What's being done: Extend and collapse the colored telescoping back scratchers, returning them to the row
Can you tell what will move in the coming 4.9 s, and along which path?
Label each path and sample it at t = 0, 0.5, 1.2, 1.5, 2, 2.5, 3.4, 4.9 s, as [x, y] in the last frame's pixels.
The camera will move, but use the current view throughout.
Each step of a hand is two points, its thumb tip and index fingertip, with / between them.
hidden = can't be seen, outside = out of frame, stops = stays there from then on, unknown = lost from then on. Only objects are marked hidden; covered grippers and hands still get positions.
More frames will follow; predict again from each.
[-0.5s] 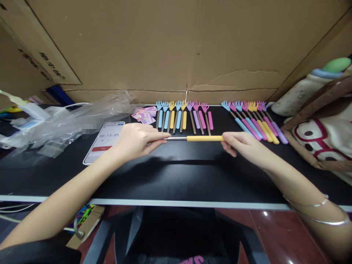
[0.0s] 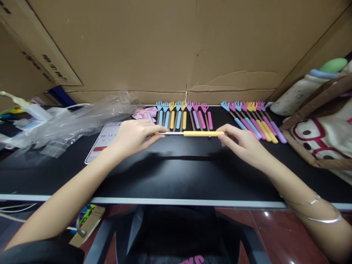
yellow telescoping back scratcher: [184, 133] [183, 137] [184, 136] [184, 137] [184, 138] [186, 134] [194, 147] [191, 150]
left hand: [163, 134]/[164, 131] [163, 136]/[165, 134] [165, 135]/[166, 134] [165, 138]/[166, 136] [167, 142]/[165, 138] [161, 137]/[159, 134] [175, 146]/[171, 145] [162, 155]/[167, 148]
right hand: [217, 135]/[217, 140] [214, 138]/[215, 147] [218, 135]/[219, 143] [217, 137]/[218, 144] [217, 136]/[218, 142] [219, 134]/[219, 136] [196, 150]/[193, 148] [214, 153]/[211, 151]

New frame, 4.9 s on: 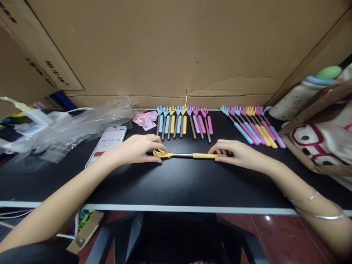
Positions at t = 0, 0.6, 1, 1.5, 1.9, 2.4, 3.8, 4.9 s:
left hand: [163, 160]/[167, 152] [162, 156]/[163, 150] [160, 159]/[160, 148] stops
right hand: [214, 159]/[211, 156] [218, 158]/[218, 156] [218, 159]/[219, 156] stops

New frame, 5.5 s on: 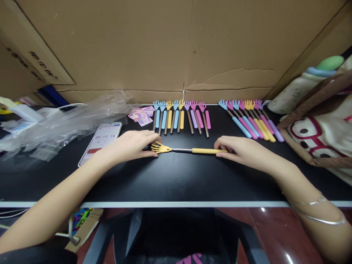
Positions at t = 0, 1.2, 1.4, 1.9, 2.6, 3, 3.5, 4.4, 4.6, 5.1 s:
yellow telescoping back scratcher: [190, 150] [190, 150] [189, 150] [189, 150] [190, 151] [192, 153] [197, 151] [192, 126] [189, 130] [193, 127]
left hand: [157, 153]/[158, 143] [158, 153]/[158, 144] [157, 153]/[158, 144] [158, 153]/[159, 144] [158, 154]/[158, 143] [158, 159]/[158, 146] [165, 158]/[169, 149] [112, 126]/[107, 129] [98, 128]/[95, 133] [127, 130]/[127, 131]
right hand: [216, 154]/[218, 152] [216, 153]/[218, 152] [216, 154]/[218, 152] [216, 153]/[219, 153] [216, 154]/[221, 154] [214, 157]/[216, 154] [203, 152]/[201, 152] [267, 129]/[264, 128] [277, 132]/[272, 131] [254, 129]/[249, 127]

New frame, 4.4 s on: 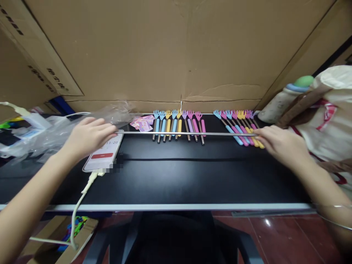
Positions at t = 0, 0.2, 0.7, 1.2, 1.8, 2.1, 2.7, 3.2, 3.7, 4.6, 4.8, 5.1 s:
yellow telescoping back scratcher: [188, 134] [186, 138] [189, 134] [185, 153] [183, 134] [184, 134] [190, 150] [188, 142] [186, 135] [187, 151] [187, 151] [185, 138]
left hand: [116, 133]/[111, 136] [103, 135]/[99, 140] [129, 137]/[128, 138] [167, 152]/[160, 154] [96, 131]/[95, 137] [106, 130]/[103, 135] [173, 148]/[168, 151] [155, 141]/[147, 142] [103, 133]/[100, 137] [174, 149]/[167, 151] [174, 152]/[166, 153] [139, 137]/[133, 139]
right hand: [255, 137]/[253, 136] [264, 140]/[261, 139] [243, 137]/[240, 135] [190, 152]/[191, 152] [263, 139]/[258, 137] [255, 141]/[251, 139] [195, 148]/[196, 150] [213, 144]/[216, 145] [261, 138]/[259, 136] [189, 152]/[192, 153] [190, 154]/[194, 156] [224, 143]/[227, 145]

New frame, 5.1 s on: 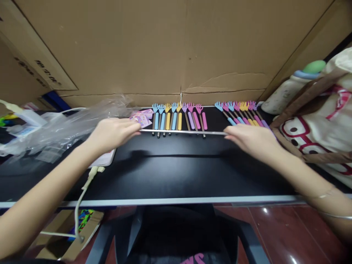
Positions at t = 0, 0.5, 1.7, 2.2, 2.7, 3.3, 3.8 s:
yellow telescoping back scratcher: [186, 132] [186, 131] [190, 131] [195, 132] [193, 143] [194, 130] [190, 133]
left hand: [139, 132]/[132, 134] [100, 131]/[98, 132] [101, 130]/[94, 134] [123, 133]/[122, 133] [175, 143]/[171, 144] [119, 128]/[116, 131] [99, 131]/[98, 132]
right hand: [227, 136]/[230, 137] [265, 132]/[261, 132] [277, 133]/[285, 135] [257, 130]/[262, 131] [200, 142]/[202, 143] [259, 132]/[268, 136] [271, 138]/[275, 135]

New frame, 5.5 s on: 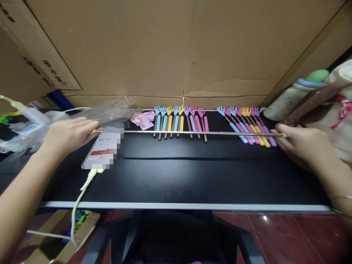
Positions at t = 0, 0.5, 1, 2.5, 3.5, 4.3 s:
yellow telescoping back scratcher: [191, 133] [196, 135] [196, 143] [190, 137] [192, 140] [193, 141]
left hand: [98, 127]/[95, 133] [127, 132]/[126, 134] [171, 141]/[169, 143] [98, 128]/[93, 134] [154, 133]/[152, 135] [155, 139]/[147, 141]
right hand: [274, 138]/[283, 139] [246, 135]/[251, 135] [197, 141]/[202, 144] [273, 143]/[275, 142] [217, 140]/[222, 143] [221, 145]/[228, 147]

